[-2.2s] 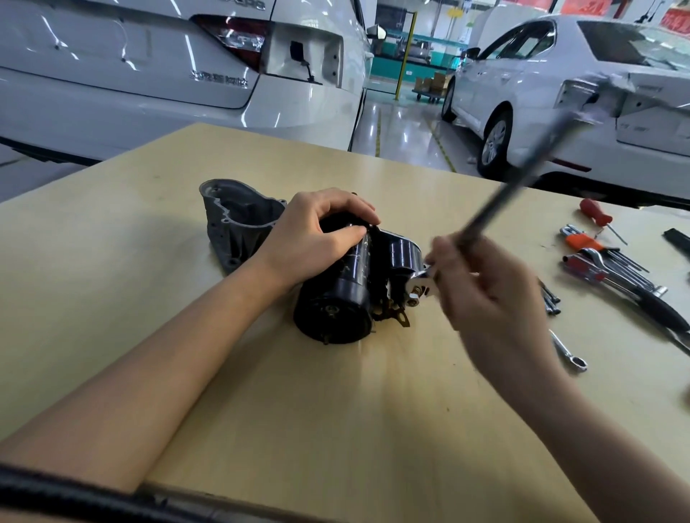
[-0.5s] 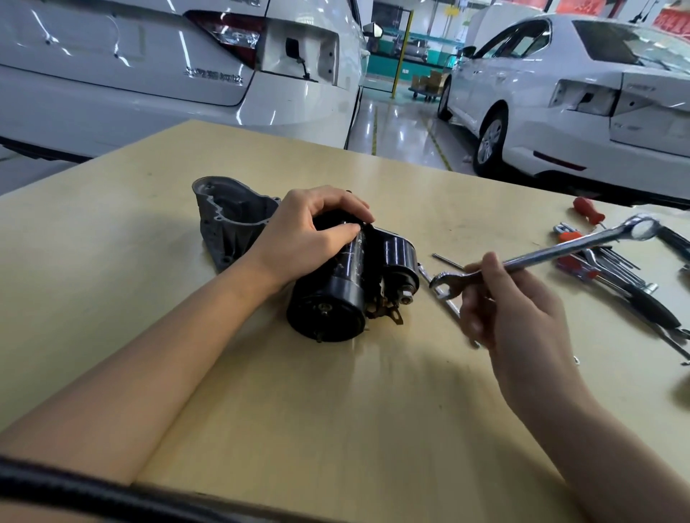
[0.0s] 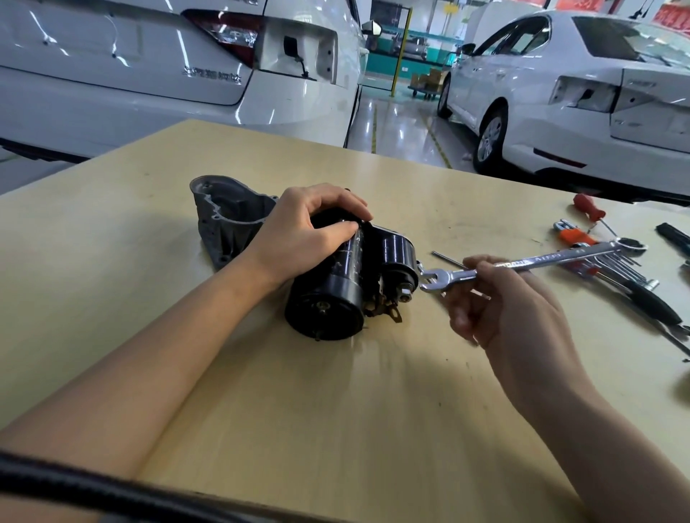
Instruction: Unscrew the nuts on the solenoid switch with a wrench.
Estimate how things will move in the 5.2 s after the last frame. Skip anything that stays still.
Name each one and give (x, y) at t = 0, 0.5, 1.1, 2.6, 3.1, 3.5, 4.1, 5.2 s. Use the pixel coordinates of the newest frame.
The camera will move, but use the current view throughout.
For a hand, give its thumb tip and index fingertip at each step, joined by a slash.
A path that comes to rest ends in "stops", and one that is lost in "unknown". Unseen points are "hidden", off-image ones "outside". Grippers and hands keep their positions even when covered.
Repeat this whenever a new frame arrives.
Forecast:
large silver combination wrench: (530, 262) (530, 260) (517, 275) (532, 262) (512, 259) (338, 234) (515, 270) (370, 195)
right hand: (476, 267)/(461, 268) (486, 248)/(472, 270) (477, 264)/(458, 283) (489, 256)/(459, 278) (463, 253)/(433, 278) (346, 253)/(381, 283) (479, 257)/(455, 280) (362, 234)/(390, 267)

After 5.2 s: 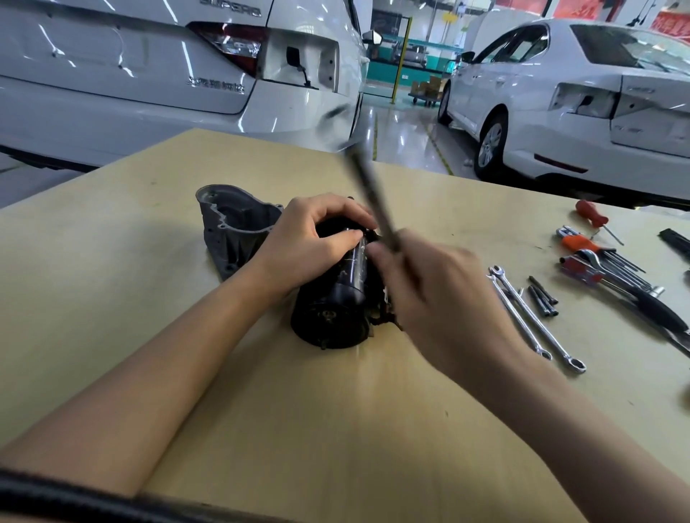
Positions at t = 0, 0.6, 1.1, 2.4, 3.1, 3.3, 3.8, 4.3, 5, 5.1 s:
large silver combination wrench: (374, 205) (511, 271) (430, 221) (504, 230) (526, 250) (516, 271) (505, 234) (413, 194) (515, 244) (511, 235)
right hand: (367, 243)/(395, 276) (479, 261)/(452, 285) (400, 252)/(413, 291) (462, 242)/(440, 280) (493, 245)/(469, 276) (486, 260)/(463, 282) (462, 243)/(439, 279) (395, 233)/(411, 270) (472, 248)/(445, 283) (461, 245)/(437, 284)

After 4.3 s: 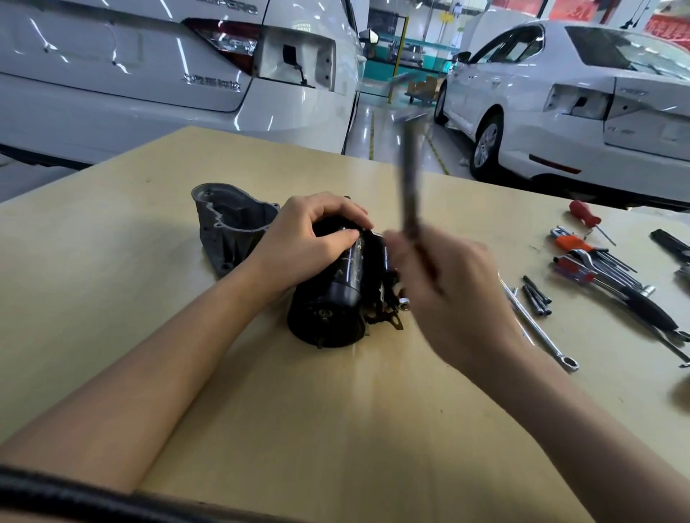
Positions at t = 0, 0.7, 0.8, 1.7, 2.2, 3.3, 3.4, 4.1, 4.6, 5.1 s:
large silver combination wrench: (410, 194) (510, 245) (505, 235) (515, 252) (458, 209) (476, 314) (475, 314) (466, 315) (453, 284) (453, 284)
left hand: (354, 235)/(370, 227) (351, 235)/(369, 228) (350, 235)/(370, 228) (350, 235)/(368, 225) (350, 234)/(369, 222) (349, 234)/(366, 213) (349, 233)/(365, 214) (349, 232)/(365, 212) (341, 197)/(360, 202) (339, 192)/(360, 202)
right hand: (392, 233)/(407, 270) (468, 248)/(441, 282) (457, 245)/(433, 283) (482, 249)/(456, 279) (414, 237)/(421, 282) (472, 304)/(504, 344) (470, 301)/(504, 342) (455, 294)/(487, 330) (404, 294)/(392, 328) (408, 308)/(407, 322)

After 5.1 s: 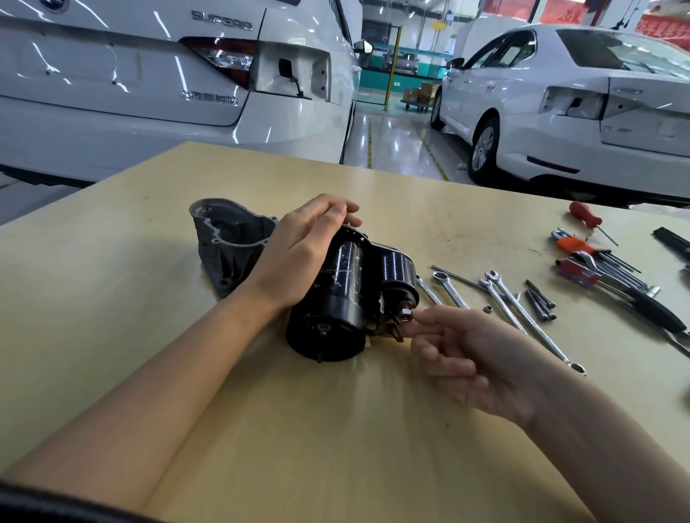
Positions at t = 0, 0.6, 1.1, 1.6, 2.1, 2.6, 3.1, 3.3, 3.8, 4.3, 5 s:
silver hex nut: (404, 315) (405, 315) (405, 315) (405, 316) (405, 316) (405, 316) (405, 316) (419, 317) (453, 319) (488, 322) hidden
left hand: (336, 204)/(358, 213) (273, 183)/(330, 197) (278, 182)/(334, 201) (282, 180)/(336, 202) (285, 182)/(336, 202) (290, 182)/(337, 203) (290, 183)/(337, 204) (290, 182)/(337, 203) (292, 181)/(337, 204) (315, 191)/(346, 212) (340, 214)/(346, 212)
right hand: (410, 319)/(409, 334) (385, 310)/(397, 336) (407, 304)/(397, 340) (393, 308)/(396, 339) (398, 282)/(399, 345) (379, 305)/(393, 342) (403, 305)/(391, 347) (394, 315)/(396, 345) (458, 299)/(456, 322) (484, 312)/(483, 291) (408, 341)/(370, 261)

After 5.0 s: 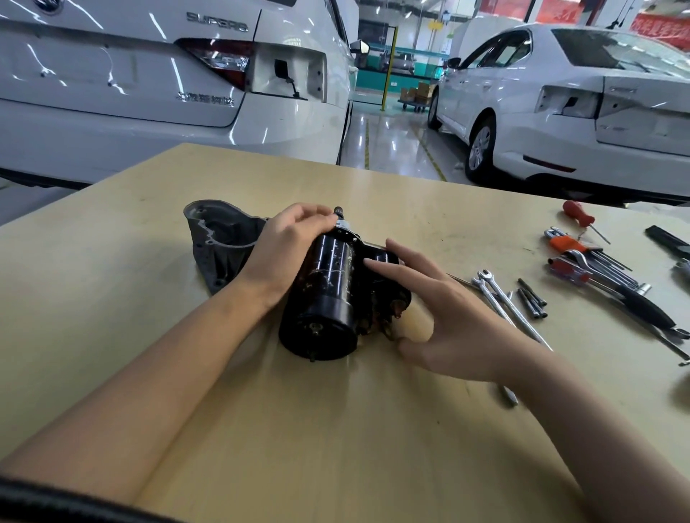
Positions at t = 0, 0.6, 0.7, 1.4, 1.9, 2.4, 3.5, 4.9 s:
black starter motor with solenoid: (336, 291) (341, 286) (339, 285) (353, 275) (345, 277) (343, 279) (345, 279) (363, 274)
round black end cap: (318, 331) (316, 328) (307, 328) (311, 298) (307, 299) (311, 304) (309, 310) (245, 300)
left hand: (334, 214)/(340, 212) (344, 245)/(293, 277) (314, 259)/(289, 316) (360, 306)/(307, 302) (352, 306)/(300, 309) (357, 315)/(296, 317) (361, 324)/(290, 327) (275, 327)/(228, 269)
right hand: (401, 339)/(364, 261) (391, 310)/(374, 252) (385, 317)/(373, 259) (402, 272)/(375, 235) (380, 266)/(359, 227) (381, 261)/(360, 227) (384, 257)/(376, 226) (388, 274)/(390, 236)

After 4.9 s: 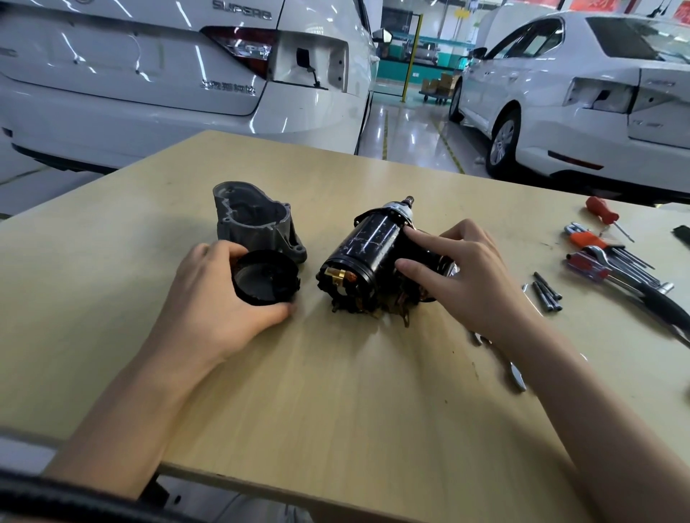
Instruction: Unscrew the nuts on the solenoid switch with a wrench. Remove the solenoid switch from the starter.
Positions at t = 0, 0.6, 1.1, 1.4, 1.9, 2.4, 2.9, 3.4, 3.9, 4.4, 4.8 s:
black starter motor with solenoid: (377, 259) (383, 257) (381, 257) (381, 236) (396, 239) (387, 241) (395, 255) (389, 247) (389, 243) (380, 224) (395, 186)
left hand: (291, 307)/(249, 249) (355, 313)/(366, 233) (378, 329)/(368, 237) (392, 208)/(373, 218) (391, 289)/(388, 210) (394, 286)/(381, 210) (397, 303)/(390, 226) (397, 295)/(381, 219) (394, 292)/(378, 216) (397, 267)/(368, 195) (402, 192)/(359, 65)
right hand: (402, 260)/(406, 224) (411, 322)/(403, 243) (414, 300)/(407, 242) (420, 269)/(434, 213) (454, 231)/(468, 187) (450, 229)/(460, 188) (458, 236)/(463, 204) (437, 255)/(433, 240) (432, 258)/(441, 237) (414, 255)/(441, 181) (413, 234)/(444, 188)

